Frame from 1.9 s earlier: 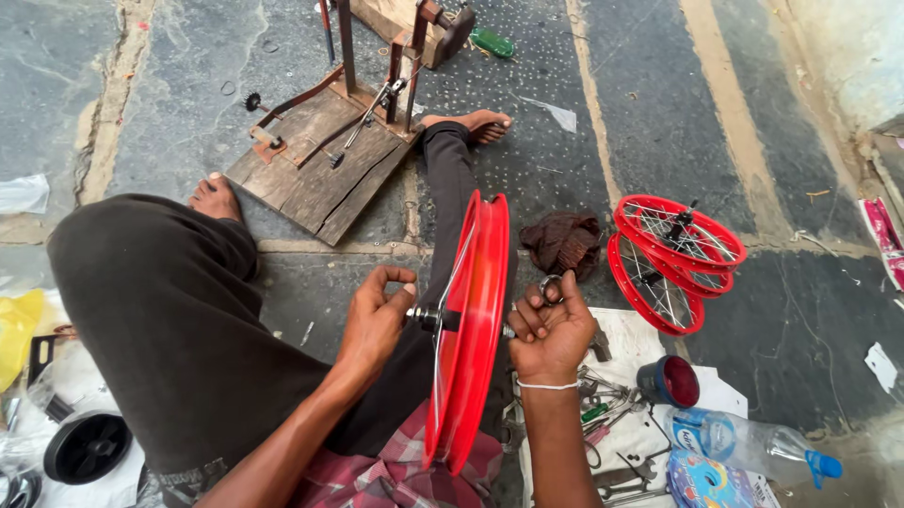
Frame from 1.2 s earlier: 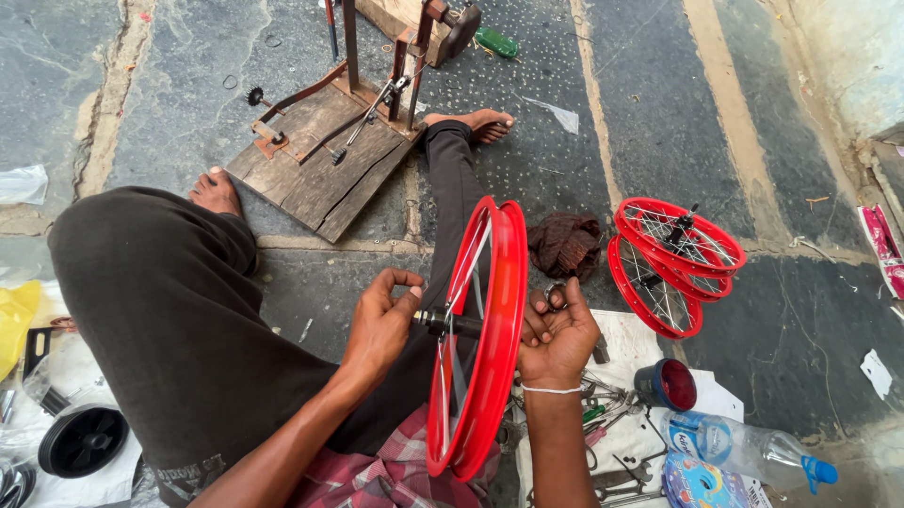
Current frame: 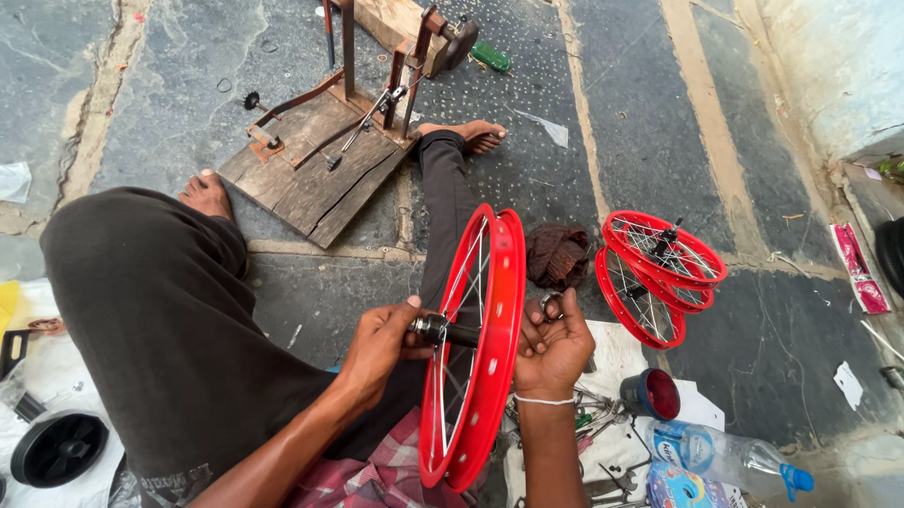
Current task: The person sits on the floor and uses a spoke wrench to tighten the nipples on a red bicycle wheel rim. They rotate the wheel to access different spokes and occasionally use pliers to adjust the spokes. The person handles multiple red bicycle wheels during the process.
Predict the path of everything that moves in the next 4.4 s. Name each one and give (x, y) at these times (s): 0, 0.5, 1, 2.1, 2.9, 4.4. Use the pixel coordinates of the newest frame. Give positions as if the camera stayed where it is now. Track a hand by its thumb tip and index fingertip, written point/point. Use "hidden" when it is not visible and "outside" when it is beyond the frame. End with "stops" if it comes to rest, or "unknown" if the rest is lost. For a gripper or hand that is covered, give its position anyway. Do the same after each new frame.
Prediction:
red spoked bicycle wheel: (472, 343) (470, 343) (467, 346) (353, 346) (270, 159) (328, 158)
pink-handled pliers: hidden hidden hidden (588, 380) hidden (494, 360)
round metal spoke wrench: (552, 305) (549, 305) (534, 302) hidden hidden hidden
left hand: (413, 299)/(432, 320) (410, 300)/(429, 321) (412, 316)/(423, 302) (357, 316)/(362, 321) (264, 168)/(309, 175) (285, 139)/(338, 180)
right hand: (576, 293)/(557, 315) (572, 291)/(554, 313) (556, 286)/(540, 308) (545, 399)/(573, 403) (510, 320)/(518, 321) (453, 379)/(432, 374)

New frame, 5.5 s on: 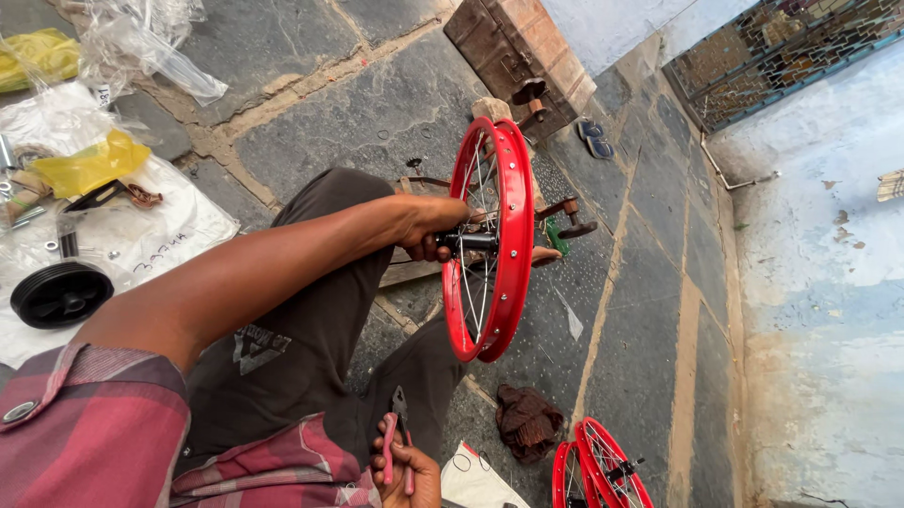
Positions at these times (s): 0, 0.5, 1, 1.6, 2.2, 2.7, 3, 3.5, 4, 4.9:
red spoked bicycle wheel: (489, 240) (479, 260) (479, 292) (485, 281) (495, 222) (478, 162) (468, 167) (464, 163) (470, 159) (463, 170)
pink-handled pliers: (395, 435) (553, 430) (541, 375) (538, 395) (471, 455) (467, 415) (495, 387) (522, 345) (519, 320) (491, 370)
left hand: (481, 215)/(465, 257) (482, 227)/(448, 262) (476, 261)/(453, 287) (488, 262)/(464, 281) (486, 206)/(480, 231) (467, 144)/(487, 159) (458, 135)/(483, 158) (458, 137)/(476, 153) (470, 135)/(491, 150) (494, 183)/(479, 186)
right hand: (398, 446)/(385, 422) (489, 422)/(533, 409) (492, 349)/(499, 357) (507, 372)/(508, 374) (480, 452)/(460, 437) (447, 489)/(456, 465) (516, 441)/(479, 406) (540, 395)/(503, 365) (533, 357)/(496, 339) (466, 431)/(463, 420)

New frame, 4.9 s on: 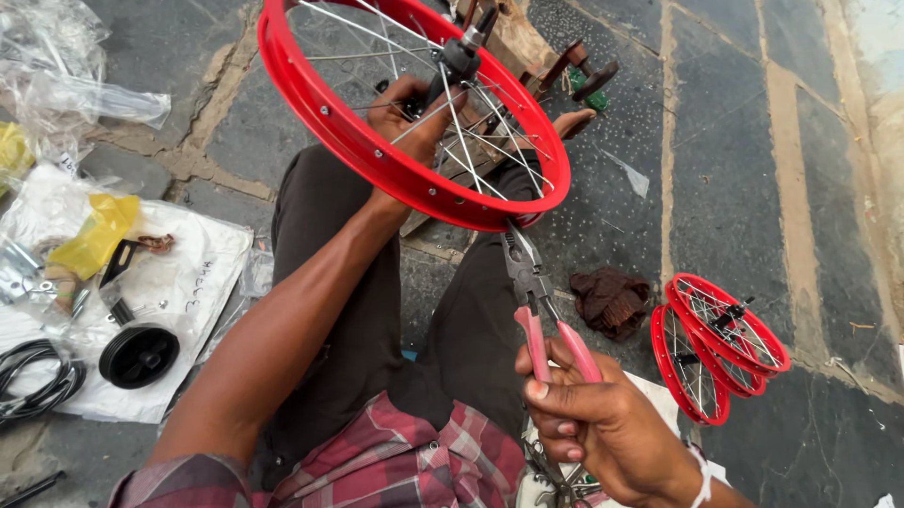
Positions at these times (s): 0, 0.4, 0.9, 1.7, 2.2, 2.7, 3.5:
red spoked bicycle wheel: (417, 99) (412, 99) (411, 101) (359, 75) hidden hidden (452, 183)
red spoked bicycle wheel: (726, 322) (726, 322) (726, 322) (726, 322) (726, 322) (792, 314) (658, 307)
pink-handled pliers: (540, 308) (521, 305) (544, 301) (565, 358) (514, 411) (552, 409) hidden
left hand: (459, 96)/(445, 106) (452, 95)/(437, 103) (448, 90)/(435, 108) (319, 54)/(301, 68) (393, 295)/(383, 297) (410, 308)/(402, 308) (515, 282)/(506, 242)
right hand: (534, 388)/(528, 372) (510, 387)/(503, 369) (556, 350)/(516, 337) (572, 394)/(544, 384) (523, 403)/(532, 399) (802, 351)/(773, 353) (691, 366)/(679, 354)

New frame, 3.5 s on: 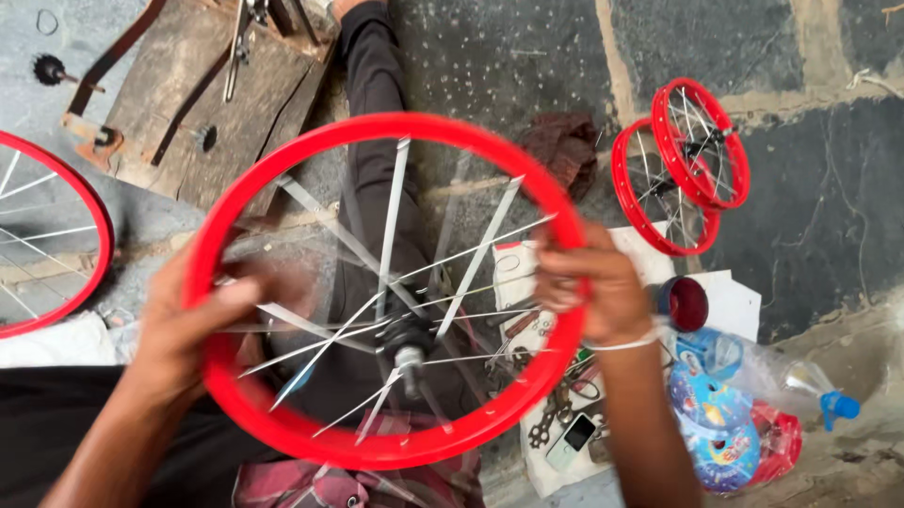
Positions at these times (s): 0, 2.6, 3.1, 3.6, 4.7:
red spoked bicycle wheel: (7, 233) outside outside outside outside
red spoked bicycle wheel: (388, 292) outside outside outside (260, 360)
left hand: (253, 279)/(239, 205) outside outside outside (151, 409)/(142, 383)

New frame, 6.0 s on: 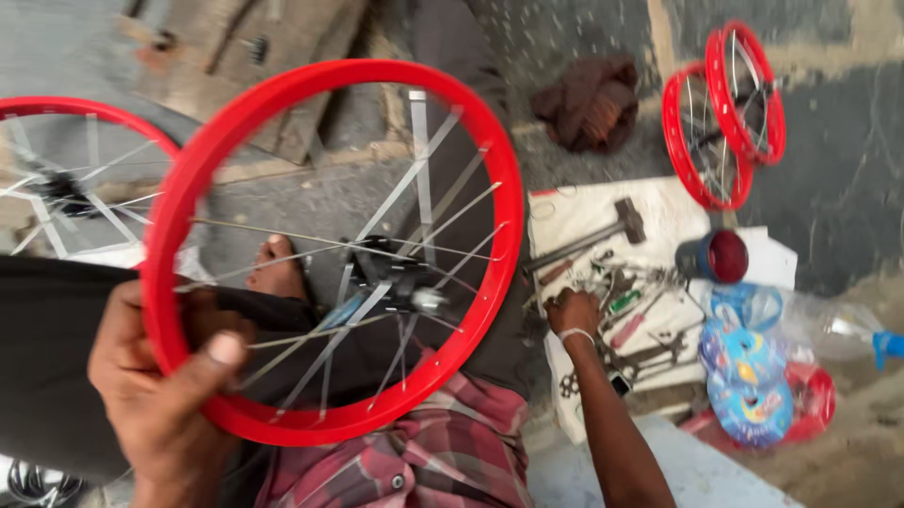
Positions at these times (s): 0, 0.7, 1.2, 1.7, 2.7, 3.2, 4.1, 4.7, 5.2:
red spoked bicycle wheel: (336, 254) (249, 128) (304, 151) (299, 162) (447, 235) (472, 254) (467, 265) stops
round metal spoke wrench: hidden (436, 167) (330, 167) (334, 174) (374, 254) (419, 279) (418, 289) (392, 287) (403, 282)
left hand: (232, 344)/(195, 312) (298, 199)/(252, 185) (277, 163)/(267, 161) (273, 202)/(265, 177) (316, 256)/(335, 225) (360, 260)/(379, 236) (372, 281)/(380, 270) stops
right hand: (546, 301)/(561, 297) (437, 182)/(435, 171) (332, 184)/(335, 170) (333, 190)/(343, 178) (369, 276)/(376, 257) (415, 305)/(414, 296) (413, 313)/(423, 289) (401, 302)/(396, 269) (411, 299)/(412, 274)

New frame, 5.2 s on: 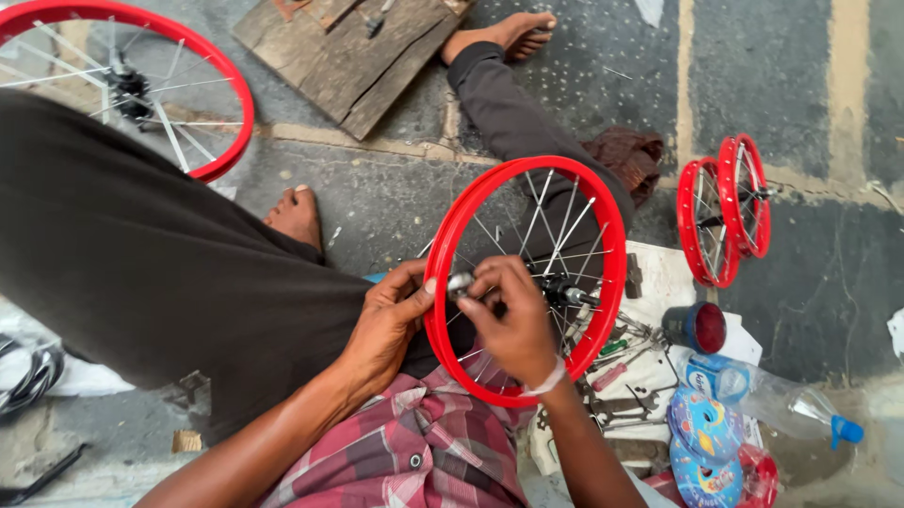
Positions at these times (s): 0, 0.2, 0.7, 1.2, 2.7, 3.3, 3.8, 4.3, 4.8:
round metal spoke wrench: (459, 285) (457, 292) (462, 289) (460, 307) (451, 296) (450, 301) (453, 305) (449, 308) (444, 299)
left hand: (434, 285)/(443, 268) (433, 284)/(443, 266) (436, 285)/(444, 266) (433, 254)/(449, 254) (419, 298)/(430, 294) (420, 300)/(429, 283) (419, 305)/(433, 303) (416, 306)/(428, 302) (411, 302)/(423, 305)
right hand: (462, 301)/(469, 280) (460, 306)/(465, 276) (466, 297)/(467, 274) (460, 315)/(467, 298) (456, 312)/(461, 293) (457, 308)/(458, 281) (456, 328)/(461, 289) (449, 325)/(455, 300) (445, 314)/(457, 290)

